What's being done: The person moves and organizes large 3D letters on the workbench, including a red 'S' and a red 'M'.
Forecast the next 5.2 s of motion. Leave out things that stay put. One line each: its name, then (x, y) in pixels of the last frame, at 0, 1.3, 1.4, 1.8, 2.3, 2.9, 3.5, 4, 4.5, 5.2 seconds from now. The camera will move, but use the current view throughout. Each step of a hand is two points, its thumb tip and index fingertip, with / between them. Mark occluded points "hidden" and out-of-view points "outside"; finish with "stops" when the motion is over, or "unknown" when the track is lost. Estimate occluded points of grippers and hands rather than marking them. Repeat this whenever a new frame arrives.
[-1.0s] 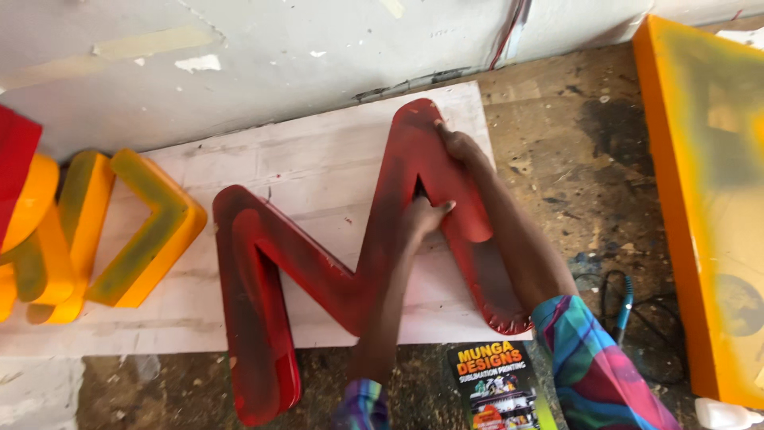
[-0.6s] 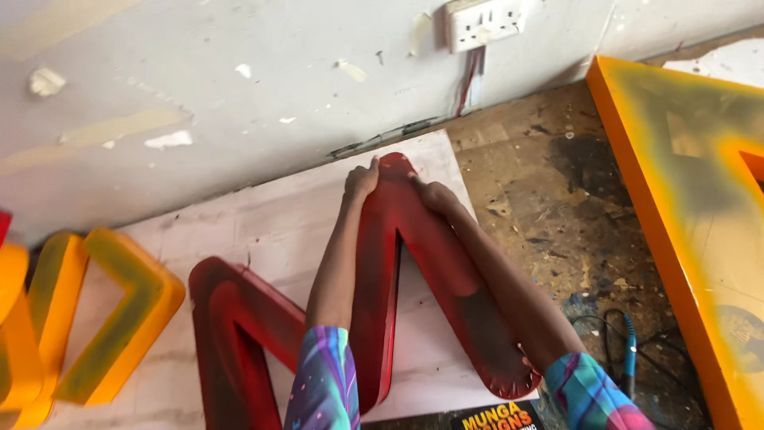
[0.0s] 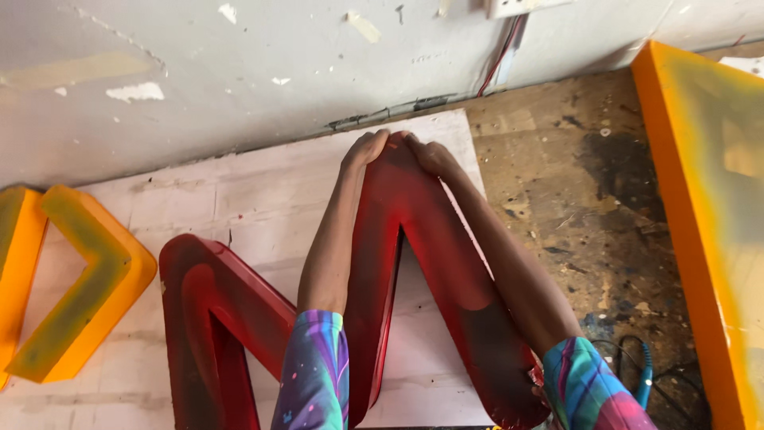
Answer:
large red 3D letter M: (368, 320) (369, 317) (370, 317) (370, 317) (368, 296) (367, 300) (371, 300) (370, 308) (366, 306) (359, 299)
left hand: (404, 128)/(395, 141) (410, 117)/(398, 137) (409, 116)/(400, 136) (407, 117)/(399, 141) (394, 109)/(385, 138) (390, 114)/(384, 140) (399, 106)/(389, 131) (394, 112)/(387, 137) (387, 111)/(385, 139) (375, 133)/(368, 159)
right hand: (394, 131)/(415, 160) (387, 124)/(404, 151) (387, 125)/(407, 149) (384, 128)/(401, 136) (376, 112)/(395, 132) (373, 115)/(393, 135) (381, 120)/(385, 124) (375, 114)/(394, 126) (381, 114)/(402, 125) (392, 110)/(410, 125)

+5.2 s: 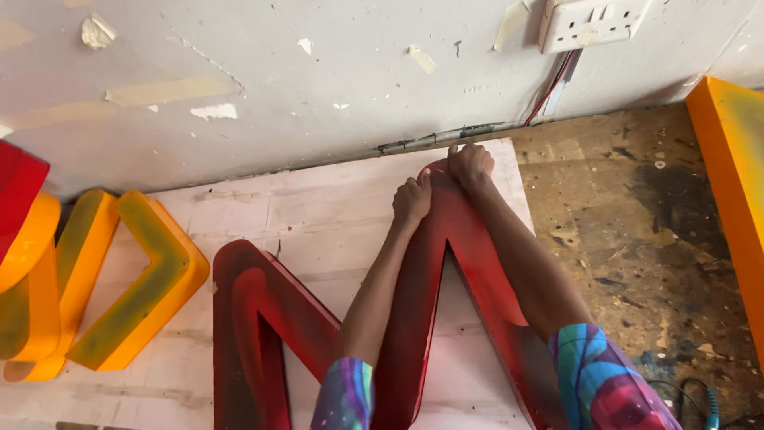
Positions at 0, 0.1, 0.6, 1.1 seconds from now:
large red 3D letter M: (407, 328) (413, 335) (414, 330) (424, 361)
left hand: (436, 165)/(424, 189) (434, 165)/(423, 192) (455, 205)/(422, 212) (446, 267)/(419, 277)
right hand: (451, 144)/(466, 159) (450, 143)/(466, 160) (472, 192)/(494, 212) (483, 242)/(506, 228)

